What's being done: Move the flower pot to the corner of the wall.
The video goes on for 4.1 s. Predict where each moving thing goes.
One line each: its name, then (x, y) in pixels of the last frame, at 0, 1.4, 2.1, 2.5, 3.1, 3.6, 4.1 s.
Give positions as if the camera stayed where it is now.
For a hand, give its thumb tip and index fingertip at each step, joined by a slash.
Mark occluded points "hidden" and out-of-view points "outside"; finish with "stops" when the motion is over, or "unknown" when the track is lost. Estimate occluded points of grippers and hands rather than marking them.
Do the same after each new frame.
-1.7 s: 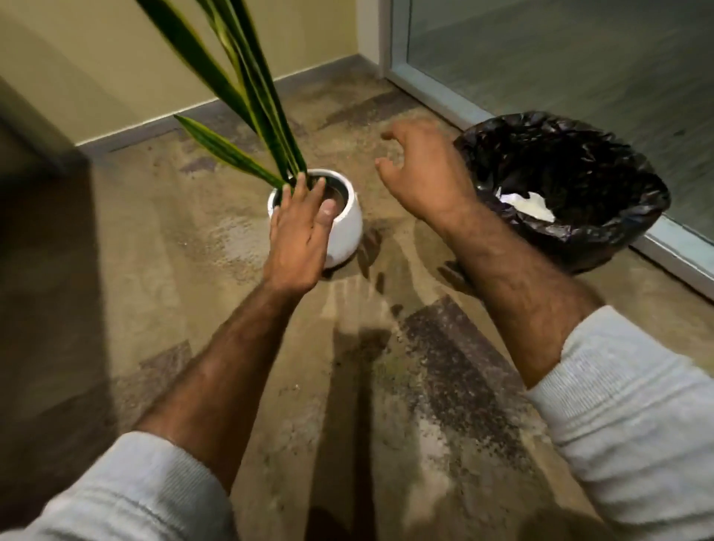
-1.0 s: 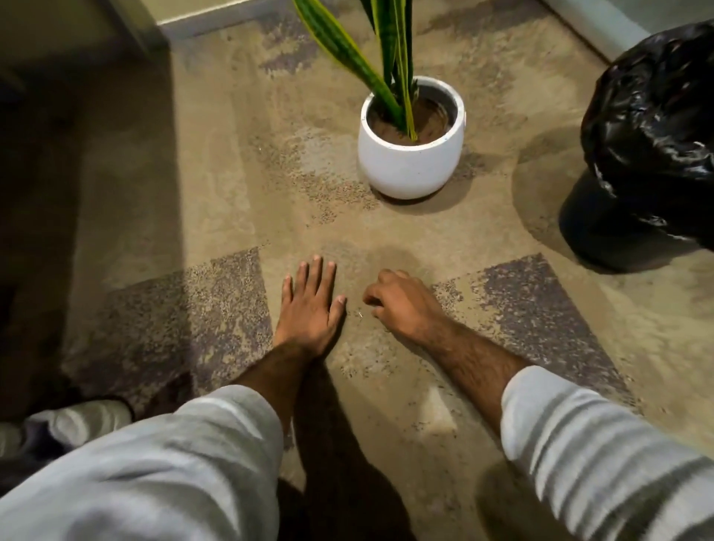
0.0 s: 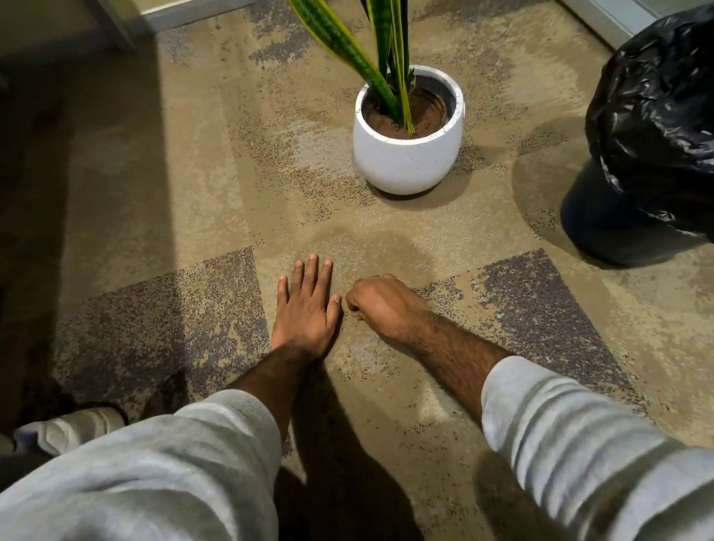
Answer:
tiny white scrap: (353, 310) (454, 210) hidden hidden hidden hidden hidden
left hand: (334, 293)/(323, 259) (467, 207)/(468, 171) outside outside outside outside outside
right hand: (363, 312)/(364, 314) (472, 195)/(472, 204) outside outside outside outside outside

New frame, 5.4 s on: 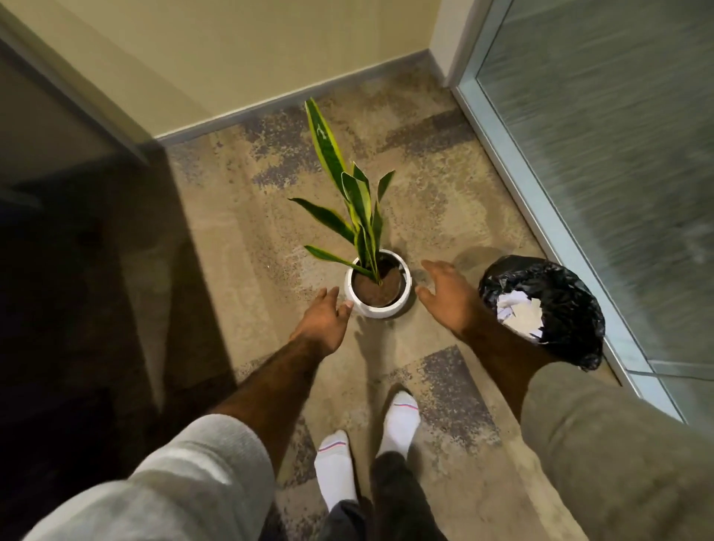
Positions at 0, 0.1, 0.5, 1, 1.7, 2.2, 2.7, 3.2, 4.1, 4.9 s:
white flower pot with snake plant: (378, 283) (378, 283) (378, 283) (378, 282) (378, 283) (383, 236) (403, 115) (422, 37) (417, 69) (415, 66)
left hand: (349, 300)/(336, 288) (352, 294)/(341, 286) (362, 281)/(351, 274) (354, 287)/(349, 274) (354, 283)/(352, 274) (355, 233)/(358, 226) (374, 111)/(375, 110) (401, 24)/(396, 31) (399, 66)/(396, 65) (397, 63)/(395, 60)
right hand: (418, 290)/(424, 268) (415, 286)/(421, 265) (410, 282)/(418, 276) (398, 278)/(401, 270) (398, 286)/(402, 275) (409, 233)/(413, 227) (431, 115)/(436, 114) (449, 25)/(456, 25) (437, 63)/(445, 64) (433, 60)/(439, 60)

